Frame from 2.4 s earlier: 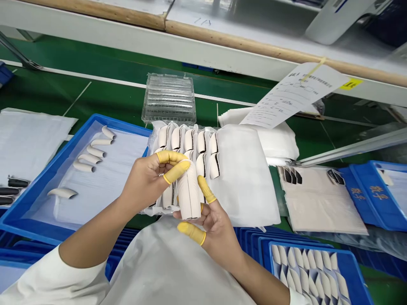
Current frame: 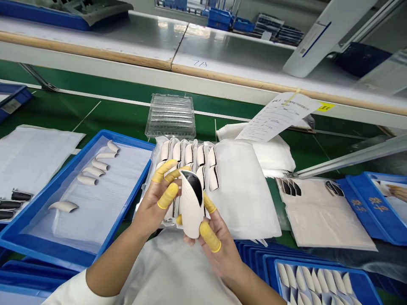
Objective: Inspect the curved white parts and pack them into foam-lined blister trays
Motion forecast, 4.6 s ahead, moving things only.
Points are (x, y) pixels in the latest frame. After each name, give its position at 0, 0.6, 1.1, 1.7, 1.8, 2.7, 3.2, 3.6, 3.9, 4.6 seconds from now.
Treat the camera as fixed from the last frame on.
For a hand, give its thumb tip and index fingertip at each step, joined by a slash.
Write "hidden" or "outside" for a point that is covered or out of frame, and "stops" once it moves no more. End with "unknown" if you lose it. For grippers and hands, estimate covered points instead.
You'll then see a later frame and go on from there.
curved white shell pair: (192, 204) (194, 198) (194, 195) (190, 199) (190, 205) (203, 204) (212, 228) (213, 200) (217, 211) (211, 212)
left hand: (175, 183)/(175, 163) (183, 206)/(181, 176) (190, 201)/(180, 177) (180, 200)/(192, 185) (177, 206)/(194, 193) (196, 215)/(188, 177) (193, 198)/(192, 193) (209, 179)/(205, 183) (218, 195)/(212, 198) (208, 196)/(207, 197)
right hand: (201, 223)/(191, 194) (193, 227)/(200, 188) (190, 219)/(197, 189) (193, 223)/(195, 206) (192, 229)/(192, 217) (197, 229)/(209, 200) (230, 241)/(202, 234) (218, 227)/(215, 216) (207, 249)/(206, 231) (217, 218)/(216, 212)

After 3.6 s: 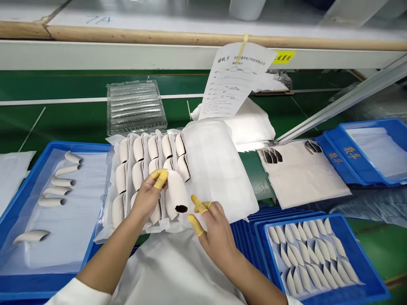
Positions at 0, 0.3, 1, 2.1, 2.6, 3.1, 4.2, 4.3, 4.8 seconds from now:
curved white shell pair: (177, 191) (189, 200) (187, 201) (185, 190) stops
curved white shell pair: (54, 196) (54, 196) (54, 196) (54, 196) (49, 191) (44, 185) (144, 206) (147, 207) (145, 211)
left hand: (169, 170)/(171, 174) (190, 182)/(185, 187) (183, 185)/(183, 186) (37, 206)/(31, 206) unknown
right hand: (188, 218)/(186, 206) (186, 239)/(183, 222) (195, 205)/(193, 200) unknown

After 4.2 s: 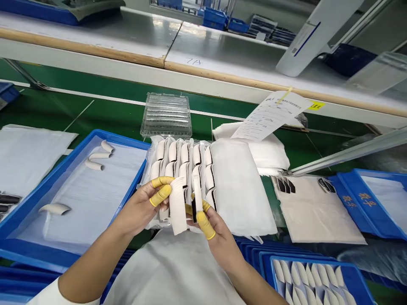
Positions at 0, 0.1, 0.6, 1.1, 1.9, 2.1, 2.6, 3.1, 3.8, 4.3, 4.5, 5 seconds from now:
curved white shell pair: (183, 203) (186, 205) (186, 208) (186, 210) (186, 210) (186, 209) (186, 206) (187, 218) (191, 199) (185, 198) (188, 201) (189, 235)
left hand: (175, 186)/(177, 185) (178, 187)/(178, 186) (179, 191)/(182, 182) (183, 190)/(184, 179) (190, 178)/(185, 184) (190, 179)/(185, 185) (180, 174)/(178, 175) (169, 180)/(170, 181) (183, 214)/(172, 173) (180, 205)/(173, 173) (178, 204)/(180, 176) (177, 236)/(203, 232)
right hand: (197, 211)/(186, 196) (195, 214)/(182, 199) (187, 222)/(176, 208) (183, 227)/(177, 209) (182, 244)/(190, 192) (180, 241)/(189, 193) (187, 247)/(187, 195) (201, 223)/(174, 241) (196, 223)/(197, 192) (184, 228)/(192, 196) (191, 226)/(196, 200) (207, 264)/(191, 271)

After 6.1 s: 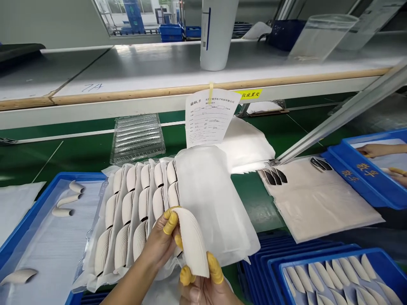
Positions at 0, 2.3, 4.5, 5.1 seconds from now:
curved white shell pair: (193, 242) (184, 167) (180, 166) (180, 166)
curved white shell pair: (65, 206) (65, 206) (48, 199) (102, 232)
left hand: (175, 211)/(182, 213) (181, 180)/(186, 177) (50, 196)/(54, 196) (46, 236)/(63, 215)
right hand: (207, 246)/(185, 273) (195, 252)/(204, 250) unknown

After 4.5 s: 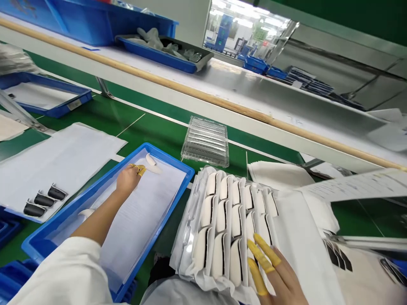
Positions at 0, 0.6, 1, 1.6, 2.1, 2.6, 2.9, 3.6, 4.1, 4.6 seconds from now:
curved white shell pair: (140, 171) outside outside outside outside outside outside outside outside outside
left hand: (144, 171)/(144, 171) (249, 262)/(242, 237) (287, 285)/(268, 268) outside/(278, 284) (297, 295)/(298, 286) (312, 277)/(290, 262) (303, 268)/(276, 254) (293, 268)/(269, 258) (300, 273)/(284, 266) (293, 274)/(284, 275)

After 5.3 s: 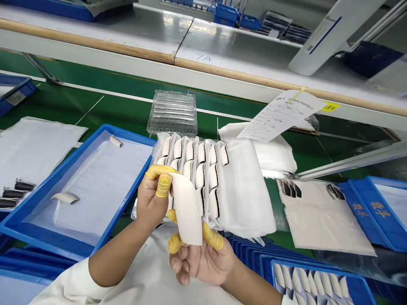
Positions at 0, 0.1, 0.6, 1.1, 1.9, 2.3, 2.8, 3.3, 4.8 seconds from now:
curved white shell pair: (188, 209) (190, 212) (190, 215) (187, 205) (193, 195) (192, 196) (193, 217) (211, 201) (224, 178)
left hand: (170, 173)/(172, 177) (168, 173)/(171, 178) (176, 189)/(174, 174) (170, 177)/(179, 163) (188, 201)/(179, 164) (180, 198)/(196, 182) (178, 220)/(203, 219) (211, 217)/(203, 175) (226, 167)/(223, 169)
right hand: (204, 219)/(170, 229) (206, 226)/(170, 229) (207, 235)/(180, 230) (195, 230)/(186, 205) (187, 224)/(198, 191) (198, 219)/(199, 204) (203, 245)/(205, 239) (203, 225)/(218, 213) (234, 194)/(228, 192)

